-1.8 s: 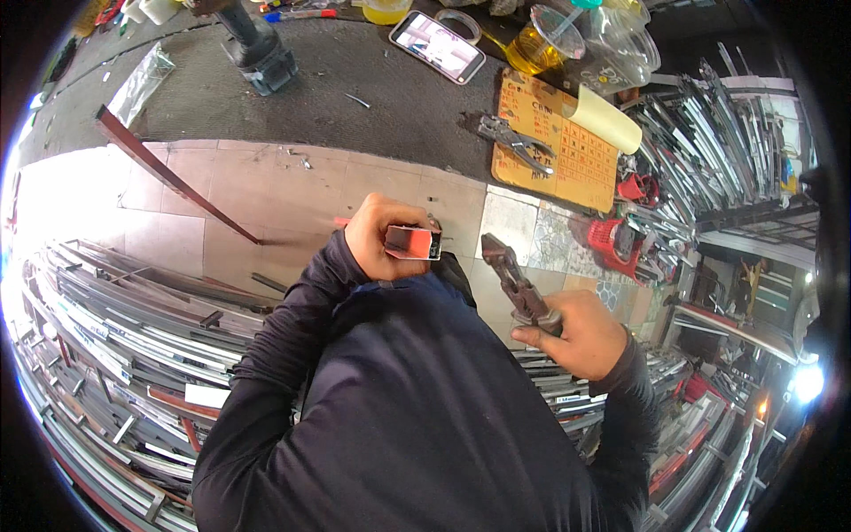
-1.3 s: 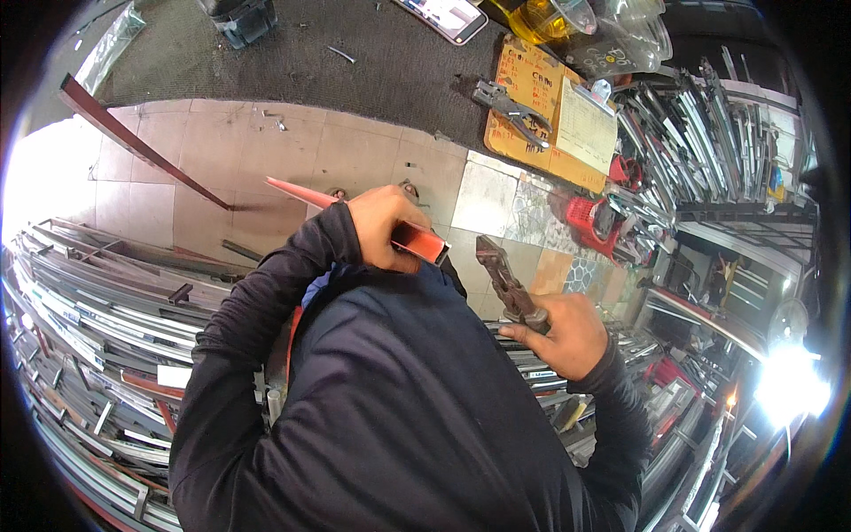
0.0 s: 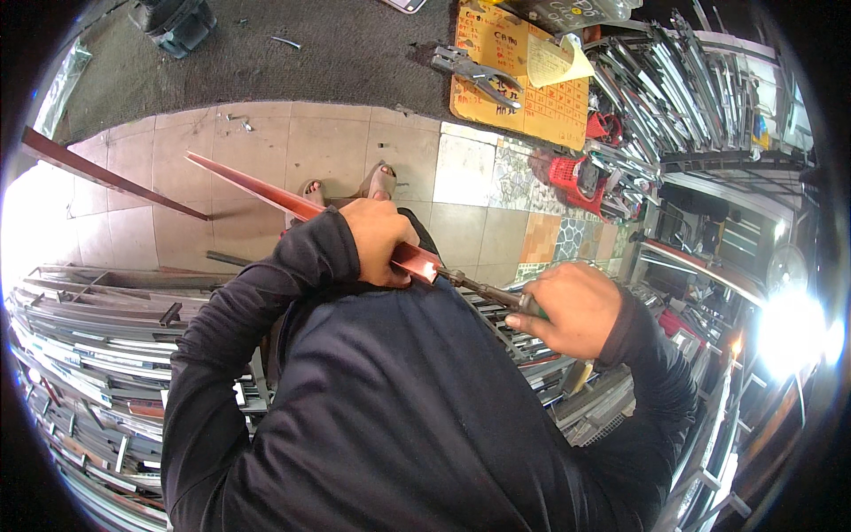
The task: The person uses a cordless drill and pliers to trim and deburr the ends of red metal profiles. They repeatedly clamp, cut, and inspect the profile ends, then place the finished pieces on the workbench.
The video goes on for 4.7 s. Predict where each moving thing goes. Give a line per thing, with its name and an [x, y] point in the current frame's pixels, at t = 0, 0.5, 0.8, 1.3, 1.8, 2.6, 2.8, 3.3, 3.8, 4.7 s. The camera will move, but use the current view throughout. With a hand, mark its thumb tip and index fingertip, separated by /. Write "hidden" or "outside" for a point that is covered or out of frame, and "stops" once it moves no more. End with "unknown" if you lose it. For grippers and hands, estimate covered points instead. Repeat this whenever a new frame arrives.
red metal profile: [308, 210] [306, 217] [308, 219] [342, 216] [283, 274] [172, 312] [188, 326] [232, 296] [277, 265] [340, 216]
green-handled cutting pliers: [499, 295] [505, 289] [504, 283] [543, 262] [413, 110] [315, 57] [315, 57] [315, 57] [313, 59] [454, 217]
left hand: [403, 279]/[395, 255] [412, 279]/[402, 256] [409, 284]/[406, 256] [355, 246]/[358, 217] [320, 276]/[312, 257] [159, 274]/[157, 290] [170, 288]/[166, 302] [231, 265]/[204, 281] [296, 245]/[254, 241] [365, 238]/[347, 215]
right hand: [516, 324]/[541, 307] [521, 319]/[554, 305] [519, 307]/[550, 288] [561, 304]/[573, 278] [418, 145]/[426, 121] [326, 153]/[319, 142] [296, 175]/[294, 167] [395, 42]/[406, 11] [364, 71]/[379, 31] [494, 253]/[499, 230]

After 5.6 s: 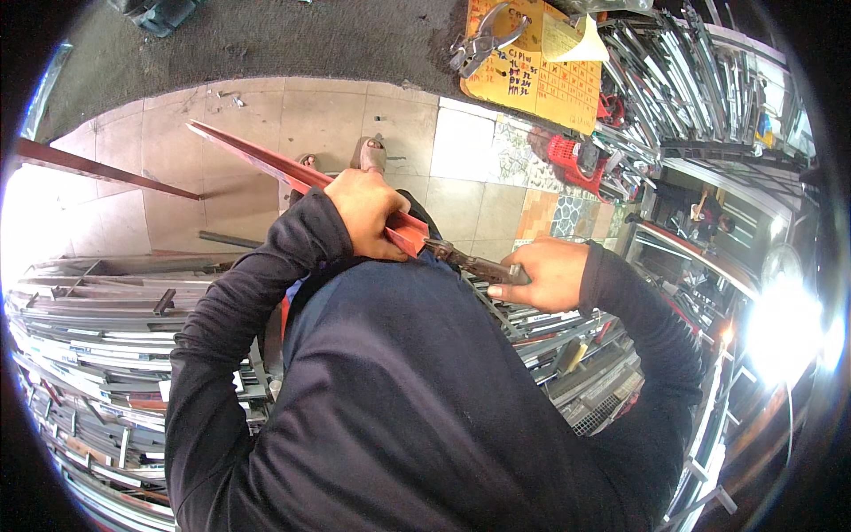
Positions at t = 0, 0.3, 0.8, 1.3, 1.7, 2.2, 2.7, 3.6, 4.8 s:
red metal profile: [308, 180] [302, 189] [300, 209] [333, 183] [235, 262] [194, 268] [170, 322] [156, 270] [235, 168]
green-handled cutting pliers: [481, 267] [474, 267] [473, 253] [514, 213] [458, 179] [355, 14] stops
left hand: [398, 252]/[391, 218] [396, 253]/[384, 226] [399, 265]/[398, 228] [354, 209]/[338, 184] [263, 236]/[252, 240] [206, 226]/[193, 225] [168, 303]/[157, 296] [199, 411]/[143, 334] [282, 161]/[246, 131]
right hand: [491, 294]/[514, 283] [481, 294]/[507, 273] [492, 273]/[533, 272] [527, 250]/[544, 225] [460, 221]/[470, 199] [364, 53]/[399, 8] [246, 149]/[241, 136] [228, 69]/[242, 62] [397, 165]/[388, 154]

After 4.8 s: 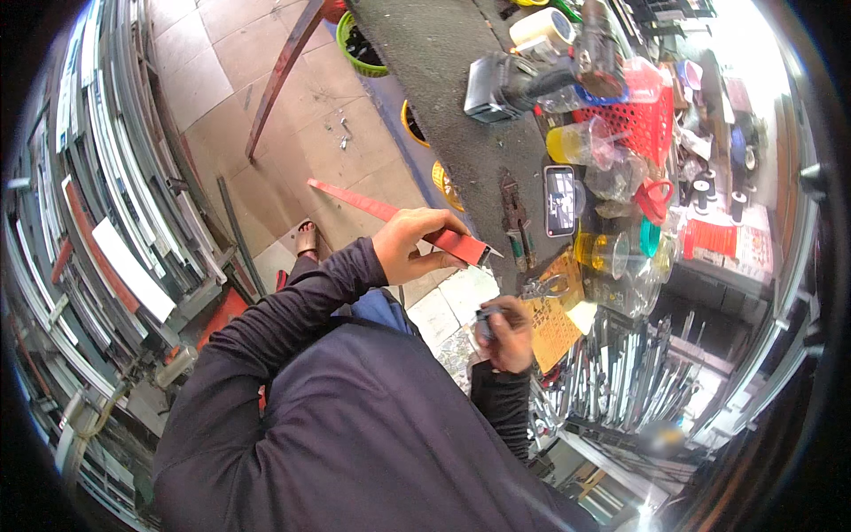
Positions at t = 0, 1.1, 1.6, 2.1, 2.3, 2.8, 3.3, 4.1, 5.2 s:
red metal profile: [432, 234] [445, 276] [443, 282] [459, 291] [462, 290] [418, 262] [421, 258] [462, 272] [458, 262]
green-handled cutting pliers: [516, 219] [516, 219] [516, 219] [516, 219] [516, 219] [516, 219] [516, 219] [513, 221] [556, 317]
black plastic end cap: [488, 321] [491, 298] [490, 307] [497, 311] [501, 311] [501, 313] [502, 315] [489, 281] [487, 270]
left hand: [457, 263]/[467, 234] [452, 297]/[470, 269] [455, 309]/[478, 279] [467, 315]/[494, 285] [469, 316]/[495, 285] [482, 320]/[502, 290] [477, 318]/[497, 291] [477, 286]/[489, 258] [470, 277]/[482, 248]
right hand: [491, 317]/[483, 307] [479, 318]/[506, 287] [487, 321]/[505, 298] [493, 326]/[508, 302] [492, 328]/[511, 303] [490, 328]/[512, 304] [491, 330]/[509, 302] [499, 246]/[525, 240] [532, 347]/[550, 327]

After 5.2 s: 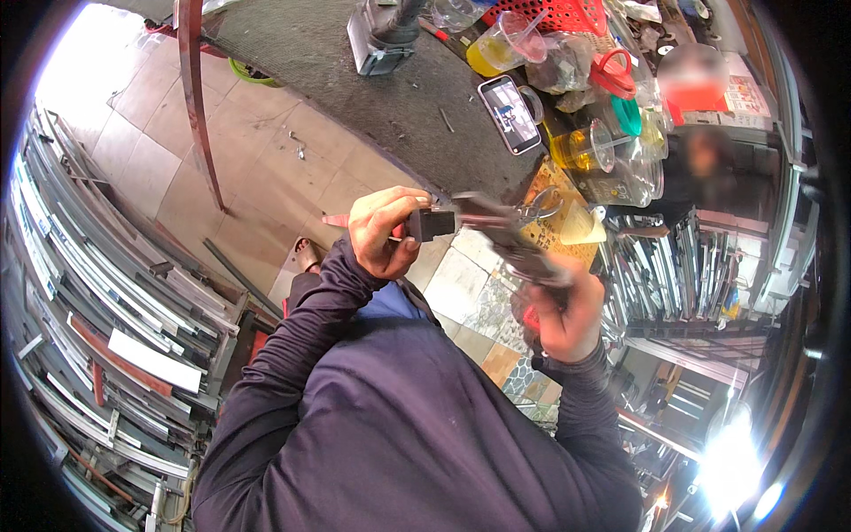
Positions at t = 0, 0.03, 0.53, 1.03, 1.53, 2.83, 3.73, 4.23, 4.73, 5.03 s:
red metal profile: [396, 229] [394, 230] [396, 219] [399, 219] [407, 215] [337, 208] [380, 210] [533, 263] [553, 301] [499, 163]
green-handled cutting pliers: [519, 249] [533, 246] [479, 242] [611, 282] [616, 279] [453, 135] stops
black plastic end cap: [432, 223] [432, 224] [420, 216] [437, 214] [439, 211] [333, 162] [430, 192] [660, 267] [669, 324] [635, 266]
left hand: [417, 238]/[416, 203] [416, 238]/[416, 202] [441, 230]/[422, 195] [442, 226]/[426, 197] [446, 226]/[428, 198] [333, 186]/[313, 150] [411, 219]/[398, 171] [405, 277]/[394, 230] [420, 286]/[427, 269] [437, 280]/[437, 266]
right hand: [523, 286]/[533, 258] [525, 288]/[538, 259] [521, 291]/[531, 263] [526, 282]/[539, 260] [520, 286]/[521, 277] [462, 147]/[475, 148] [361, 247]/[373, 213] [474, 289]/[487, 263] [520, 334]/[535, 310] [488, 322]/[512, 273]

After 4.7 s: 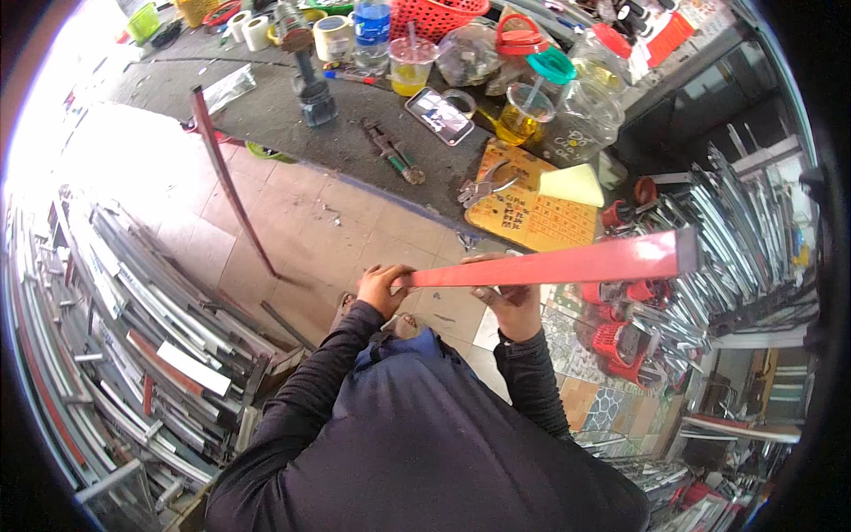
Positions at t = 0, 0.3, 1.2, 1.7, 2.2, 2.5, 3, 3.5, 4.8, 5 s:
red metal profile: [532, 269] [441, 157] [336, 194] [589, 281] [575, 333] [560, 333] [559, 318] [557, 207] [296, 266] [307, 270]
red metal profile: [226, 182] [226, 182] [226, 182] [226, 182] [232, 170] [214, 179] [183, 233] [196, 218] [286, 280] [298, 280]
black plastic end cap: [687, 250] [573, 178] [223, 94] hidden hidden hidden hidden hidden hidden hidden
left hand: [408, 289]/[410, 272] [417, 278]/[415, 264] [425, 301]/[422, 282] [277, 217]/[267, 209] [244, 176]/[227, 174] [226, 188]/[216, 181] [103, 243]/[110, 229] [122, 208]/[141, 183] [193, 226]/[213, 215] [217, 206]/[225, 209]
right hand: [468, 293]/[477, 262] [445, 293]/[463, 242] [438, 310]/[444, 301] [466, 307]/[471, 306] [497, 307]/[509, 322] [487, 308]/[495, 315] [449, 291]/[456, 289] [438, 304]/[455, 290] [377, 312]/[382, 295] [371, 310]/[373, 291]

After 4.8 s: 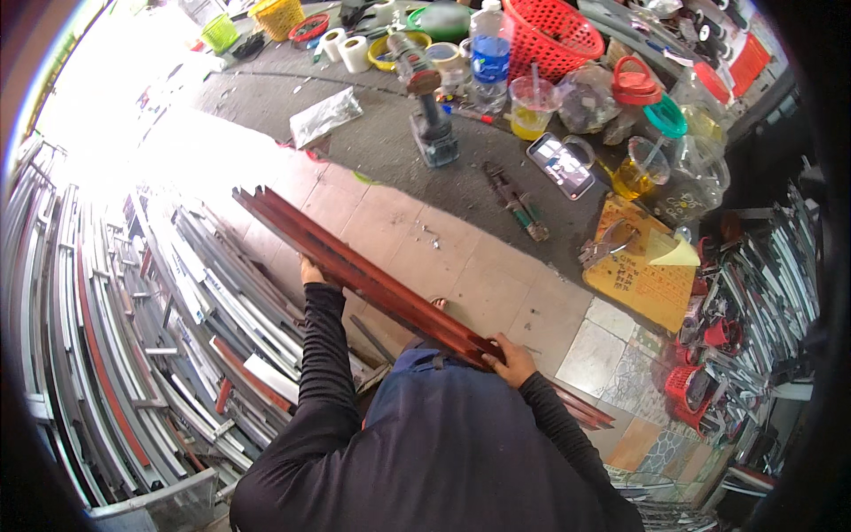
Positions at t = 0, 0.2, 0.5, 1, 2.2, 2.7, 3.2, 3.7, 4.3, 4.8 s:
red metal profile: [406, 303] [416, 307] [398, 291] [366, 250] [376, 153] [385, 158] [371, 145] [365, 138] [372, 132] [379, 135]
red metal profile: [395, 317] [407, 317] [391, 303] [356, 260] [368, 163] [377, 169] [366, 157] [355, 138] [365, 141] [370, 145]
green-handled cutting pliers: [515, 201] [515, 201] [515, 201] [515, 201] [515, 201] [515, 201] [515, 201] [520, 206] [552, 207] [554, 211]
cordless drill: [427, 106] [427, 106] [427, 106] [427, 106] [427, 106] [434, 102] [442, 94] [429, 90] stops
left hand: [294, 251]/[315, 240] [321, 233]/[328, 234] [325, 229]/[334, 231] [322, 209]/[330, 212] [356, 172]/[363, 134] [360, 170]/[374, 140] [357, 161]/[364, 130] [465, 223]/[483, 189] [462, 221]/[468, 182] [467, 193]/[468, 183]
right hand: [483, 356]/[489, 339] [477, 354]/[481, 334] [471, 345]/[470, 327] [446, 312]/[444, 296] [384, 182]/[394, 157] [429, 155]/[465, 130] [436, 150]/[472, 117] [522, 227]/[550, 210] [536, 229]/[540, 228] [534, 212]/[537, 213]

